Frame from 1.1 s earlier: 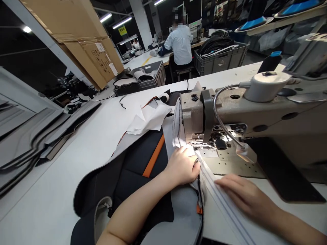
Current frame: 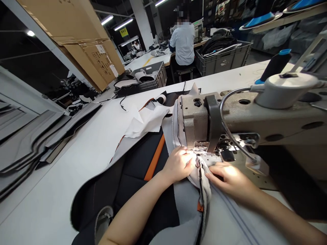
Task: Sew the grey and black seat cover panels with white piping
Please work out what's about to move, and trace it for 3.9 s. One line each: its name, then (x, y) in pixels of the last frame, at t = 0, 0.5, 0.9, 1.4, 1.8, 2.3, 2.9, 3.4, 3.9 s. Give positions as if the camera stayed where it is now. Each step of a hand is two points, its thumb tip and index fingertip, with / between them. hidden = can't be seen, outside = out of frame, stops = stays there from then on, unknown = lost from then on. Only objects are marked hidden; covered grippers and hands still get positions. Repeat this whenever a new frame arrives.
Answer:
grey and black seat cover with orange stripe: (148, 174) (148, 184) (143, 172) (148, 172) (150, 176) (150, 175) (149, 175) (151, 170) (151, 171)
white piping strip: (225, 201) (246, 230) (236, 208) (236, 208) (242, 217) (229, 217) (223, 208) (227, 208) (235, 216)
left hand: (194, 159)/(194, 164) outside/(204, 197) (160, 165)/(170, 165) (195, 217)/(200, 218) (222, 224)/(209, 221) (203, 178)/(198, 171) (203, 177)/(198, 171) (212, 185)/(202, 172) (187, 198)/(194, 178)
right hand: (205, 173)/(216, 183) (208, 200)/(212, 205) (190, 202)/(186, 202) outside/(188, 230) (216, 176)/(221, 181) (217, 177)/(220, 187) (205, 168)/(198, 164) (206, 169)/(213, 179) (210, 171)/(218, 182)

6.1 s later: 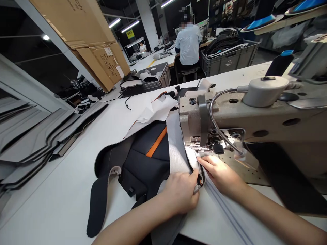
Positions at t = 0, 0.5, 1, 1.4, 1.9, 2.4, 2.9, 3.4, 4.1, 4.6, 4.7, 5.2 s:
grey and black seat cover with orange stripe: (151, 162) (150, 161) (150, 161) (148, 159) (149, 160) (148, 159) (148, 157) (147, 156) stops
white piping strip: (220, 197) (218, 203) (218, 202) (218, 200) (221, 205) (223, 209) (222, 201) (221, 199) (221, 200) (222, 202) stops
left hand: (196, 192)/(198, 173) (200, 192)/(198, 170) (202, 191)/(197, 167) (201, 182)/(197, 163) (198, 186)/(199, 175) (201, 187)/(197, 171) (200, 178)/(196, 161) (199, 177)/(196, 161) (199, 176)/(195, 161) (198, 171)/(194, 162) (198, 172)/(194, 162) (199, 171)/(193, 151)
right hand: (208, 167)/(196, 161) (203, 166)/(210, 175) (205, 168)/(197, 163) (204, 167)/(195, 160) (204, 170)/(213, 180) (204, 173)/(197, 170) (204, 165)/(199, 160) (204, 164)/(199, 164) (201, 164)/(198, 167) (205, 167)/(197, 160) stops

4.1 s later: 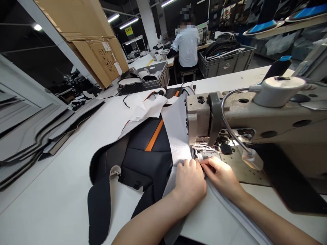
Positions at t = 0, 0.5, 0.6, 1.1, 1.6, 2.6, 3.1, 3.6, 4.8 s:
white piping strip: (225, 201) (225, 202) (225, 203) (227, 204) (228, 204) (226, 199) hidden hidden (214, 204)
left hand: (202, 176)/(197, 161) (200, 171)/(196, 162) (201, 172)/(196, 162) (201, 171)/(195, 150) (201, 172)/(194, 151) (200, 171)/(196, 152) (190, 177)/(194, 166) (206, 194)/(201, 166) (180, 185)/(191, 175)
right hand: (204, 164)/(201, 167) (208, 167)/(199, 160) (208, 168)/(199, 159) (209, 168)/(199, 158) (208, 168)/(198, 158) (208, 166)/(202, 157) unknown

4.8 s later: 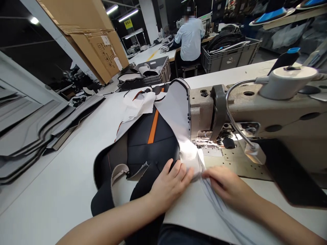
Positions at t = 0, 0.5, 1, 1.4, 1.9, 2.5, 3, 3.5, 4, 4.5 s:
grey and black seat cover with orange stripe: (149, 146) (149, 147) (150, 149) (149, 148) (150, 141) (151, 139) (150, 132) (150, 135) (151, 136) (143, 149)
white piping strip: (215, 197) (211, 207) (208, 217) (207, 201) (212, 195) (217, 196) (222, 194) (219, 196) (219, 199) (217, 224)
left hand: (181, 180)/(192, 170) (173, 189)/(193, 187) (192, 203)/(194, 183) (198, 210)/(198, 177) (203, 193)/(199, 163) (199, 184)/(197, 161) (195, 162)/(195, 154) (197, 164)/(192, 157) (197, 165)/(192, 155) (190, 196)/(186, 168)

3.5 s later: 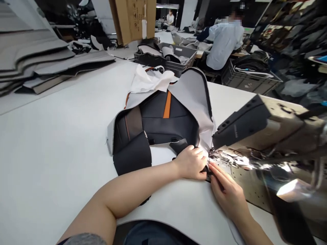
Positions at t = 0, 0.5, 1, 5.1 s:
grey and black seat cover with orange stripe: (163, 122) (163, 124) (155, 133) (144, 134)
white piping strip: (227, 211) (218, 215) outside outside
left hand: (207, 172)/(202, 162) (208, 172)/(203, 160) (193, 201)/(197, 172) outside
right hand: (213, 178)/(208, 166) (213, 178)/(208, 166) (211, 215)/(200, 202) unknown

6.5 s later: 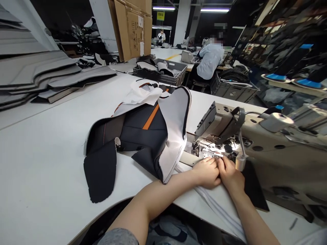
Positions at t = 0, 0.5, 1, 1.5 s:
left hand: (221, 181)/(220, 168) (214, 188)/(213, 181) (219, 188)/(217, 171) (212, 199)/(212, 179)

